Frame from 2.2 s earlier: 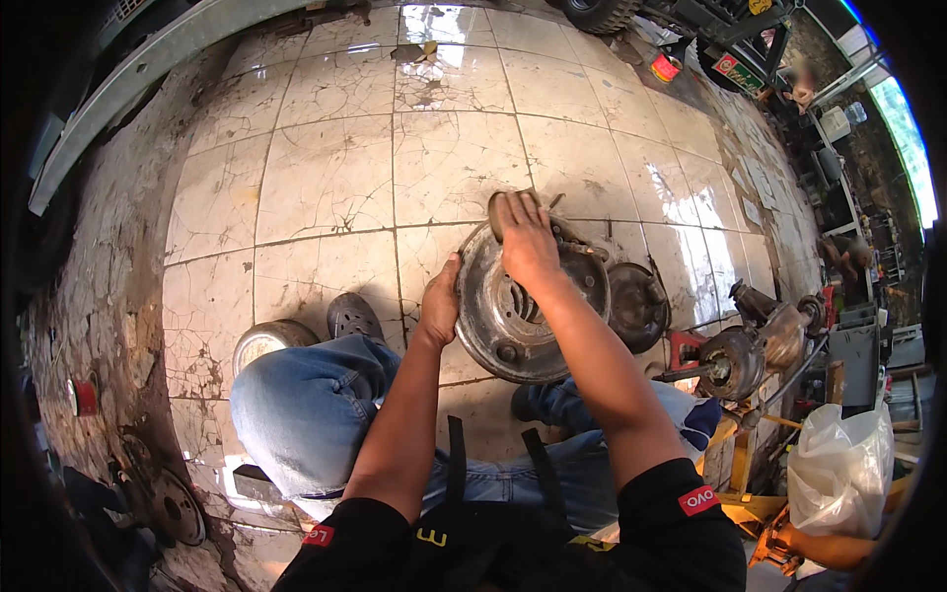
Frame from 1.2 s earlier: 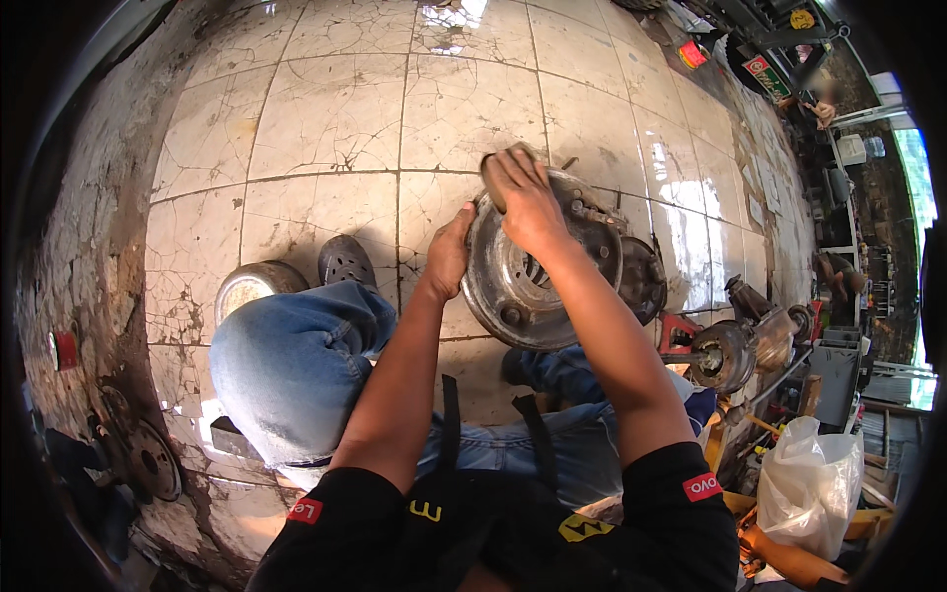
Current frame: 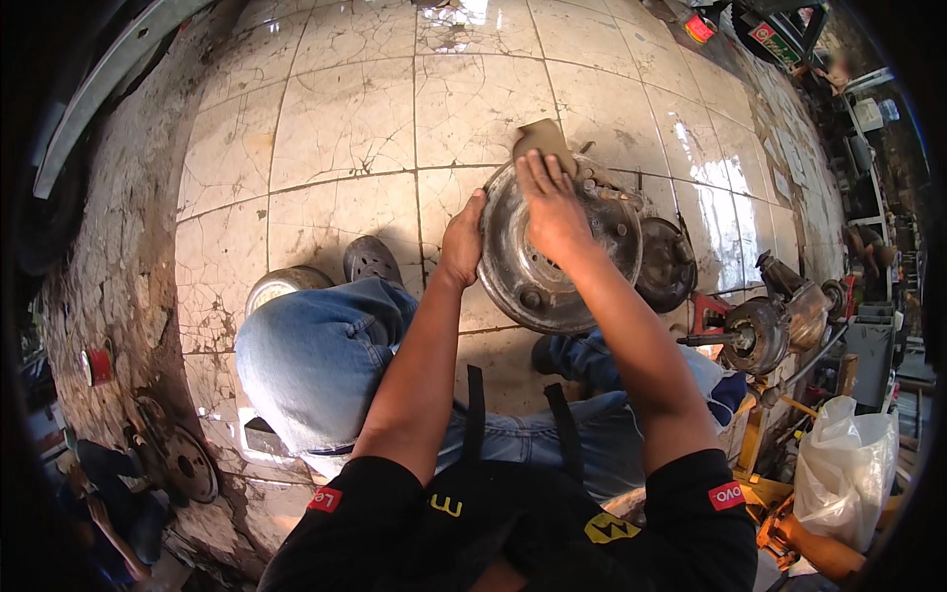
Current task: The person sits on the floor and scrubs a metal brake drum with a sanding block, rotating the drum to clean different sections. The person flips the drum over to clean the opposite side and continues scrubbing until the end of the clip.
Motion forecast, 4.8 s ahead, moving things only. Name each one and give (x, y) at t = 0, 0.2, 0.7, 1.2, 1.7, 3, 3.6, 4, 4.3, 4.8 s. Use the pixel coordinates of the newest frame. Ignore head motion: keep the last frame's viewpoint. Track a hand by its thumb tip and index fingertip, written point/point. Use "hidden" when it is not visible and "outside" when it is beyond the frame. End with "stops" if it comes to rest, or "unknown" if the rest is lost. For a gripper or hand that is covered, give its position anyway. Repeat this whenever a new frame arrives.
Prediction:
brown sandpaper piece: (543, 145) (549, 143) (525, 148) (536, 147) (549, 144) (526, 153) (518, 157) (511, 152) (515, 155) (527, 145)

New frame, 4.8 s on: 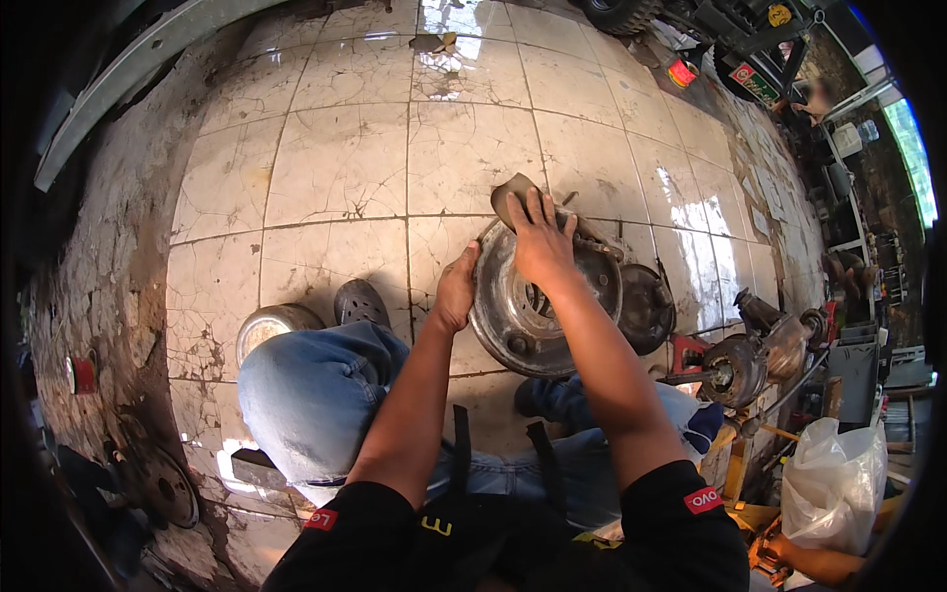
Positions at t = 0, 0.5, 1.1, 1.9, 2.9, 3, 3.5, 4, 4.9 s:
round metal brake drum plate: (545, 295) (546, 294) (544, 295) (544, 298) (545, 293) (545, 292) (545, 292) (543, 291) (525, 294)
brown sandpaper piece: (516, 198) (508, 208) (520, 198) hidden (532, 198) (541, 201) (533, 205) (529, 204) (508, 199)
left hand: (471, 240)/(490, 247) (473, 242)/(494, 249) (468, 240)/(489, 248) (470, 243)/(491, 251) (468, 239)/(485, 245) (466, 236)/(486, 244) (469, 238)/(490, 242) (465, 238)/(486, 248) (449, 240)/(467, 243)
right hand: (524, 240)/(514, 198) (521, 256)/(504, 214) (525, 237)/(517, 195) unknown

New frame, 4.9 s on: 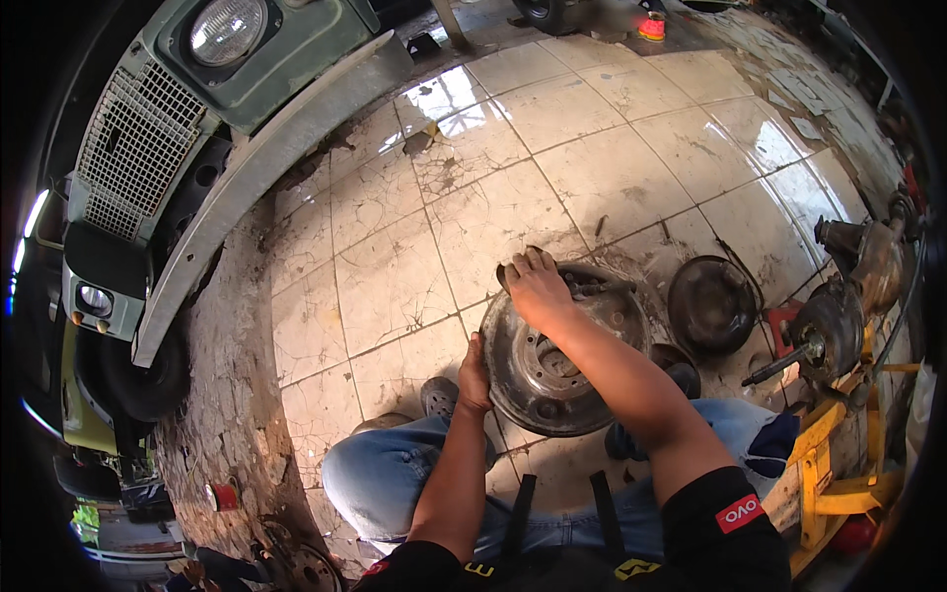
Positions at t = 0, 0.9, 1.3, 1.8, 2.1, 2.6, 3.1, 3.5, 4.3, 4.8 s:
round metal brake drum plate: (565, 351) (572, 342) (574, 350) (580, 362) (579, 368) (585, 368) (574, 351) (576, 344) stops
brown sandpaper piece: (513, 271) (507, 271) (521, 268) (518, 290) (507, 300) (543, 274) (521, 276) (550, 251) (535, 259) (535, 255)
left hand: (472, 332)/(497, 324) (479, 324)/(506, 318) (483, 326)/(509, 326) (496, 330)/(519, 331) (494, 334)/(515, 330) (508, 322)/(518, 328) (485, 318)/(513, 324) (504, 315)/(523, 320) (519, 334)/(525, 320) (520, 335)/(526, 319)
right hand: (517, 288)/(513, 264) (498, 295)/(506, 270) (507, 295)/(520, 264) (505, 318)/(517, 281) (493, 342)/(499, 298) (540, 297)/(539, 268) (519, 301)/(522, 269) (537, 266)/(548, 238) (516, 273)/(530, 255) (523, 285)/(535, 247)

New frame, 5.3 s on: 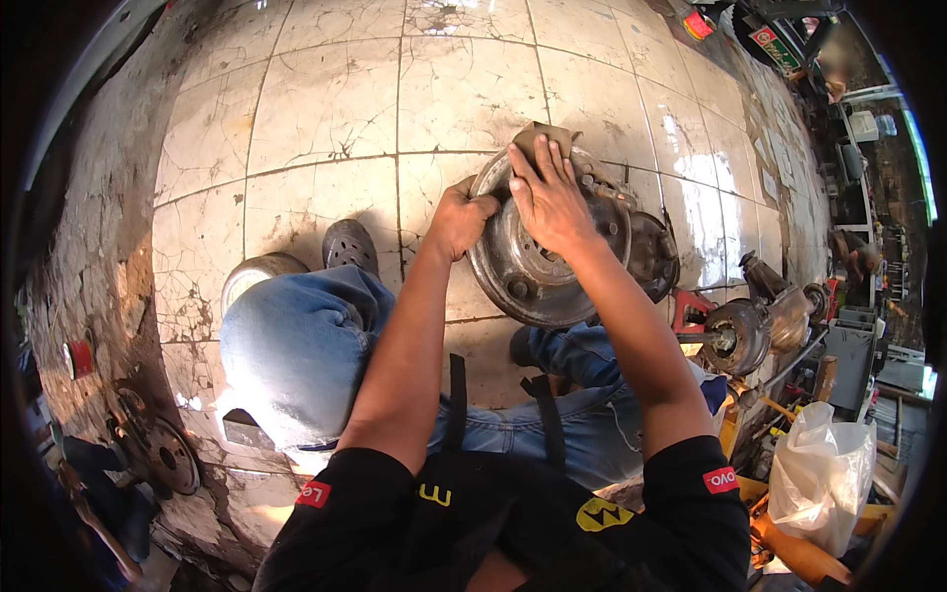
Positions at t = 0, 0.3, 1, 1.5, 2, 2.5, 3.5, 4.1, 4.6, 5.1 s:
brown sandpaper piece: (545, 145) (543, 147) (543, 144) (547, 132) (558, 137) (563, 136) (579, 144) (575, 138) (569, 139) (560, 133)
left hand: (495, 199)/(496, 188) (494, 198)/(498, 185) (492, 201)/(495, 187) (495, 205)/(498, 193) (497, 203)/(500, 191) (498, 206)/(499, 191) (502, 204)/(505, 191) (502, 206)/(506, 199) (505, 210)/(508, 202) (509, 207)/(516, 200)
right hand: (517, 179)/(520, 146) (516, 183)/(518, 151) (511, 174)/(521, 142) (519, 154)/(534, 128) (524, 159)/(547, 132) (548, 173)/(555, 131) (566, 182)/(573, 139) (562, 172)/(570, 132) (556, 179)/(562, 138) (554, 164)/(558, 124)

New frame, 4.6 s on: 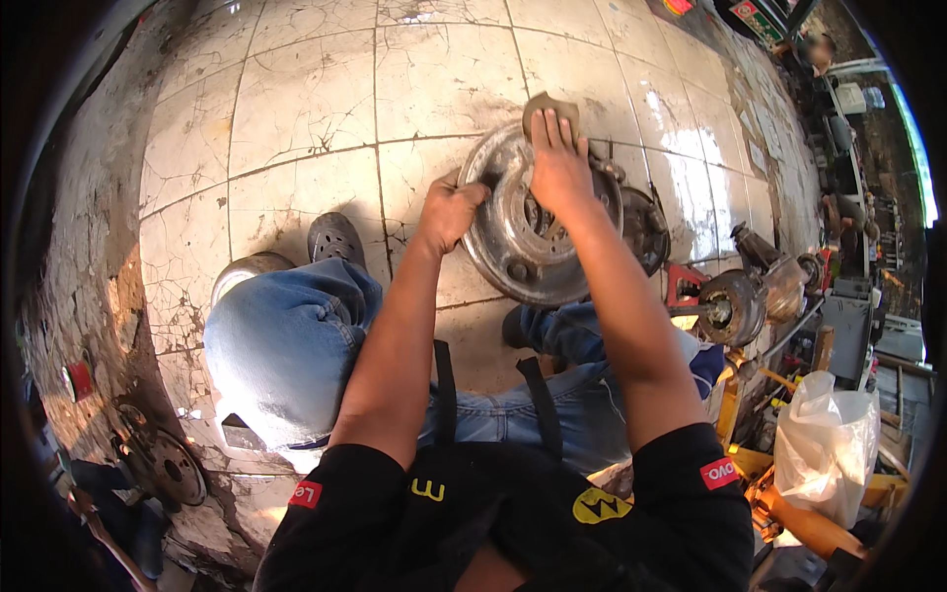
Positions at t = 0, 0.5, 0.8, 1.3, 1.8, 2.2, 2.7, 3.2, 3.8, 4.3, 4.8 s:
brown sandpaper piece: (549, 117) (539, 112) (542, 114) (574, 132) (562, 124) (556, 119) (549, 121) (553, 112) hidden hidden (549, 113)
right hand: (538, 157)/(541, 117) (535, 143)/(537, 102) (556, 137)/(543, 112) (558, 144)/(576, 130) (536, 123)/(567, 120) (527, 120)/(558, 122) (520, 113)/(545, 110) (535, 95)/(538, 138) (551, 88)/(558, 115) (532, 87)/(543, 118) (529, 99)/(541, 131)

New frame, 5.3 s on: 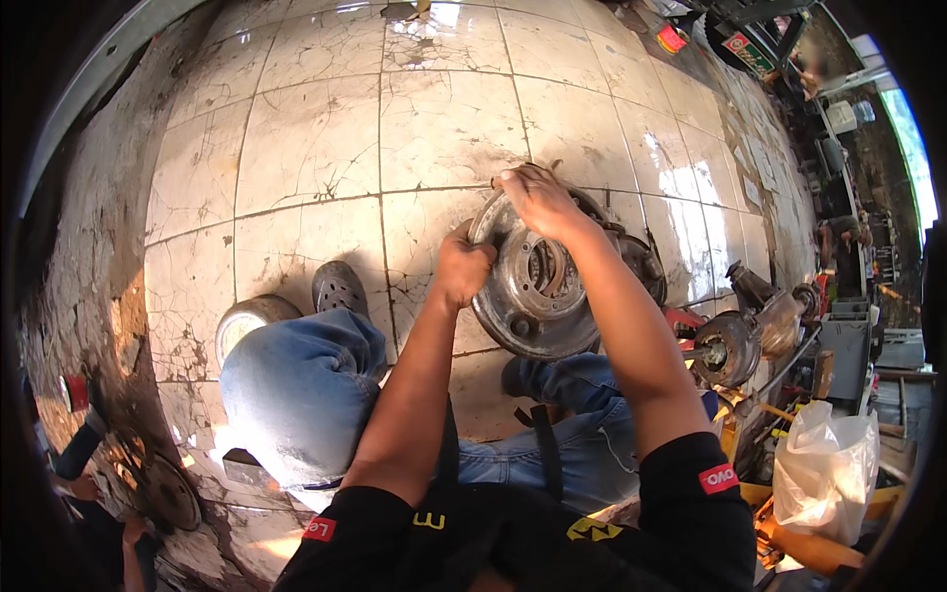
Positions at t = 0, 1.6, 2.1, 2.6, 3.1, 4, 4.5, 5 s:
left hand: (493, 251)/(498, 225) (500, 253)/(507, 232) (503, 251)/(508, 231) (505, 253)/(511, 237) (503, 247)/(508, 233) (511, 246)/(519, 229) (510, 245)/(517, 228) (500, 249)/(508, 229)
right hand: (507, 164)/(505, 174) (492, 169)/(505, 186) (492, 175)/(501, 195) (487, 187)/(499, 203) (480, 185)/(494, 193) (522, 189)/(512, 183) (541, 216)/(501, 187) (513, 225)/(492, 195)

